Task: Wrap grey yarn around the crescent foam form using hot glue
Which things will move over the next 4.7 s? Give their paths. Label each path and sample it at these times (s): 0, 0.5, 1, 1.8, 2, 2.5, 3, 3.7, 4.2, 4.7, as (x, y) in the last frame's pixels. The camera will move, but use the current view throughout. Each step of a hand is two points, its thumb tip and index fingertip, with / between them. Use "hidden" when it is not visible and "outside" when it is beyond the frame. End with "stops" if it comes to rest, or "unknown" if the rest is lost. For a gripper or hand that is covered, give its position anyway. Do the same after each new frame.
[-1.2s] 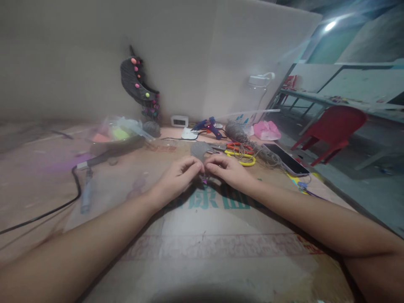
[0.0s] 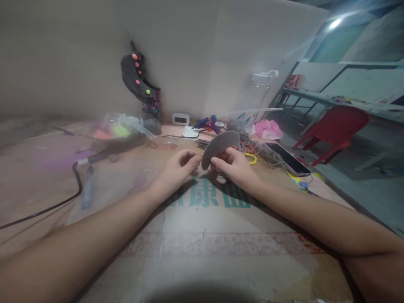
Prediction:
grey yarn-wrapped crescent form: (217, 144) (194, 139) (194, 139) (192, 141) (190, 140) stops
grey yarn strand: (216, 176) (207, 172) (208, 169) (209, 165) (210, 162) (210, 163) (209, 165) (207, 166) (208, 166) hidden
left hand: (202, 158)/(200, 163) (199, 155)/(194, 162) (200, 156)/(195, 160) (199, 154)/(196, 158) (197, 153)/(195, 157) (196, 152)/(194, 158) (196, 152)/(192, 160) (198, 151)/(194, 156) stops
right hand: (210, 160)/(214, 161) (205, 165)/(203, 164) (203, 172)/(202, 169) (210, 158)/(204, 159) (213, 155)/(211, 157) (215, 159)/(209, 159) (211, 156)/(209, 162) (208, 164)/(206, 163) (209, 162)/(209, 163) (203, 171)/(202, 163)

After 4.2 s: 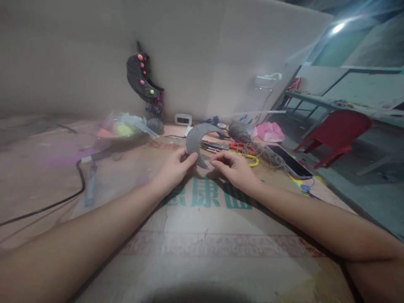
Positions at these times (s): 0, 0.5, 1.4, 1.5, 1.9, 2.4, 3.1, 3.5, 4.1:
grey yarn-wrapped crescent form: (193, 138) (191, 139) (194, 142) (194, 142) (192, 141) (192, 135) (174, 146) (173, 144) (171, 144)
grey yarn strand: (210, 167) hidden hidden hidden hidden (211, 176) (211, 177) (214, 172) (214, 172)
left hand: (201, 154)/(199, 159) (201, 154)/(198, 157) (204, 158)/(202, 159) (204, 158)/(201, 159) (202, 155)/(199, 158) (200, 153)/(195, 157) (200, 151)/(202, 160) (196, 150)/(192, 166) (194, 148)/(192, 164)
right hand: (211, 162)/(211, 164) (205, 172)/(205, 164) (207, 171)/(209, 170) (207, 171)/(209, 170) (204, 172)/(205, 164) (207, 168)/(209, 161) (205, 175)/(207, 172) (219, 154)/(218, 160) (229, 124)/(228, 128)

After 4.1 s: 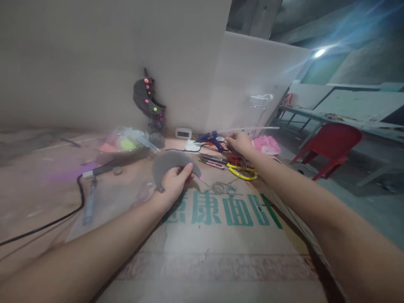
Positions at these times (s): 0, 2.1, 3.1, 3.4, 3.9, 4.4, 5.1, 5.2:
blue hot glue gun: (211, 137) hidden (225, 179) (225, 179) (225, 179) (226, 174) (213, 132) (212, 134)

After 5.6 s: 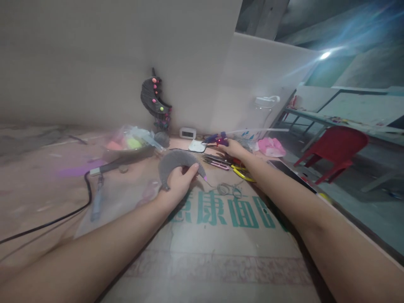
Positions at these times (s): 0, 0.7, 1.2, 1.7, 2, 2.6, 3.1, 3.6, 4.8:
grey yarn-wrapped crescent form: (176, 157) (175, 157) (183, 160) (180, 159) (180, 159) (179, 158) (182, 160) (183, 160) (186, 161)
grey yarn strand: (224, 189) (224, 189) (212, 179) (212, 188) (211, 188) (211, 191) (212, 187) (213, 187) (214, 183)
left hand: (198, 164)/(195, 178) (196, 161)/(194, 175) (204, 169)/(202, 182) (201, 166)/(200, 178) (201, 166)/(199, 178) (199, 165)/(195, 179) (205, 169)/(199, 182) (207, 170)/(205, 186) (208, 172)/(204, 185)
right hand: (218, 146)/(221, 144) (211, 194)/(210, 189) (213, 176)/(212, 179) (212, 184)/(211, 167) (220, 167)/(214, 171) (209, 196)/(211, 185) (215, 182)/(213, 185) (214, 180)/(214, 185) (217, 172)/(213, 179)

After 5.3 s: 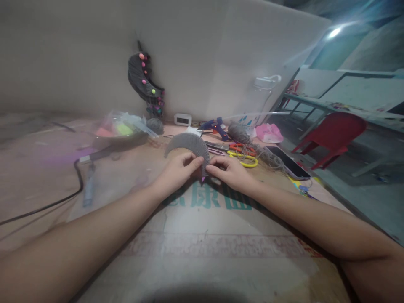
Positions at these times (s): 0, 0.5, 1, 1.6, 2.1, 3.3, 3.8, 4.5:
grey yarn-wrapped crescent form: (190, 141) (179, 141) (186, 143) (201, 143) (188, 138) (183, 136) stops
blue hot glue gun: (213, 125) (213, 125) (213, 125) (213, 125) (213, 125) (216, 124) (239, 131) (231, 161)
left hand: (205, 159)/(198, 170) (201, 154)/(194, 166) (203, 159)/(197, 170) (208, 162)/(204, 172) (195, 151)/(192, 159) (195, 152)/(191, 154) (192, 149)/(189, 151) (191, 151)/(188, 151)
right hand: (206, 168)/(209, 174) (205, 169)/(205, 171) (210, 160)/(208, 164) (208, 166)/(208, 168) (207, 168)/(204, 166) (218, 133)/(221, 126) (232, 140)/(230, 143) (226, 168)/(224, 169)

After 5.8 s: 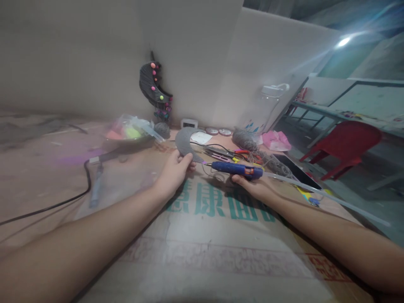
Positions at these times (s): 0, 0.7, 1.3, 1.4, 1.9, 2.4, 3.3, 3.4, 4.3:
blue hot glue gun: (235, 169) (235, 169) (235, 169) (235, 169) (235, 168) (235, 166) (222, 122) (220, 126) (221, 129)
right hand: (232, 174)/(230, 176) (231, 174)/(231, 175) (231, 174)/(230, 174) (231, 174)/(230, 174) (231, 173)/(230, 173) (231, 171)/(231, 171) (221, 129)/(223, 132) (219, 131)/(221, 133) (223, 145)/(222, 146)

